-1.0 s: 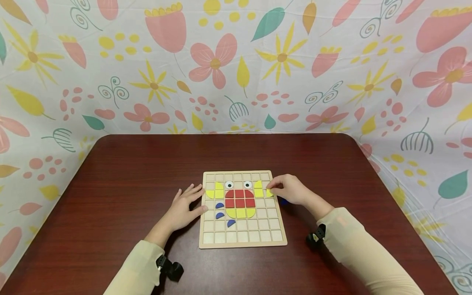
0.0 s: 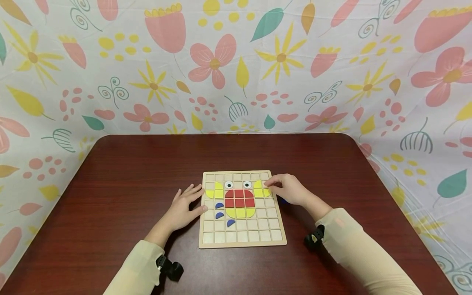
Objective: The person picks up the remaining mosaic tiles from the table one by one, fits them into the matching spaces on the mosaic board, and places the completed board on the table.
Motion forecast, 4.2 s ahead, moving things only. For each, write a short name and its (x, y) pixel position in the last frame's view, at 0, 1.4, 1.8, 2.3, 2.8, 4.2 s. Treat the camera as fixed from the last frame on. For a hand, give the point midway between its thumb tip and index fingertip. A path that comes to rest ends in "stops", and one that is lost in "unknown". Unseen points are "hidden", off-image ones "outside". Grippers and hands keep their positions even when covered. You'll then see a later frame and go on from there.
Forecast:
blue semicircle tile: hidden (297, 197) (297, 196) (295, 196) (292, 197) (265, 201)
right hand: (274, 187) (302, 189) (304, 195) (303, 197) (300, 197) (273, 201)

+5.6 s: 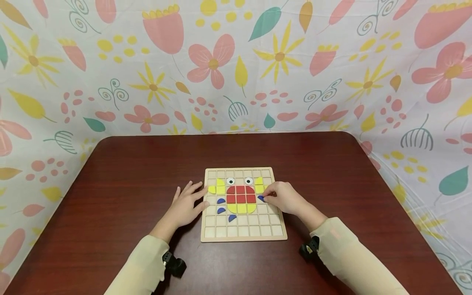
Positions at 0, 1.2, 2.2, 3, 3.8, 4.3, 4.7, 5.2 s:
wooden mosaic board with crab picture: (242, 202) (241, 194) (239, 191) stops
blue semicircle tile: (261, 197) (259, 189) stops
left hand: (216, 194) (214, 187) (212, 183) unknown
right hand: (270, 198) (270, 189) (264, 186) (263, 186) (264, 186) (266, 186) (276, 183) (285, 187)

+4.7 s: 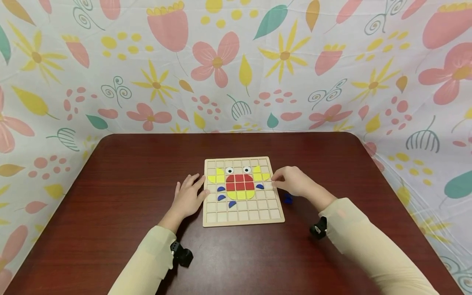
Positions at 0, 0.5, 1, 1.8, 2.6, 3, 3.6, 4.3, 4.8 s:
blue semicircle tile: (289, 197) (289, 197) (289, 196) (288, 196) (281, 193) (274, 192) (266, 193) (263, 194) (262, 196)
right hand: (279, 183) (288, 188) (293, 193) (297, 195) (289, 191) (284, 192) (276, 192) (272, 194) (273, 195)

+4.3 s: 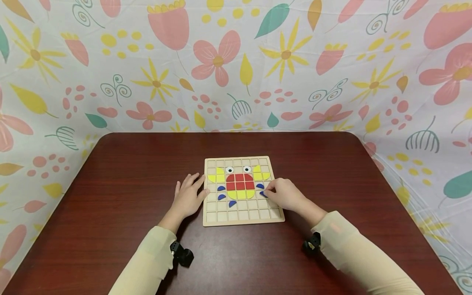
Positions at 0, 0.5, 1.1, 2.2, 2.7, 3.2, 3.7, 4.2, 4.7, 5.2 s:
blue semicircle tile: (288, 201) (288, 201) (288, 201) (288, 201) (288, 201) (288, 201) (287, 199) (287, 198) (284, 195) (279, 194)
right hand: (272, 194) (273, 195) (270, 197) (274, 195) (282, 192) (291, 194) (294, 201) (295, 199) (290, 195) (285, 195)

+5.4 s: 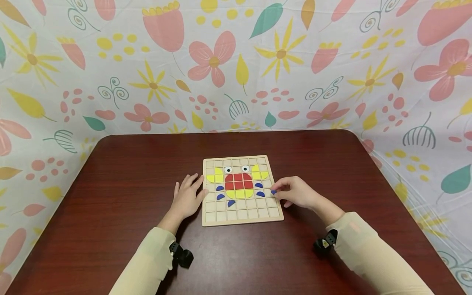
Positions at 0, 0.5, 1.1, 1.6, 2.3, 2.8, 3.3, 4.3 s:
blue semicircle tile: (274, 192) (267, 195) (260, 199) (254, 202) (249, 205) (248, 206) (248, 204) (248, 202)
right hand: (280, 194) (275, 196) (269, 201) (263, 203) (257, 206) (255, 206) stops

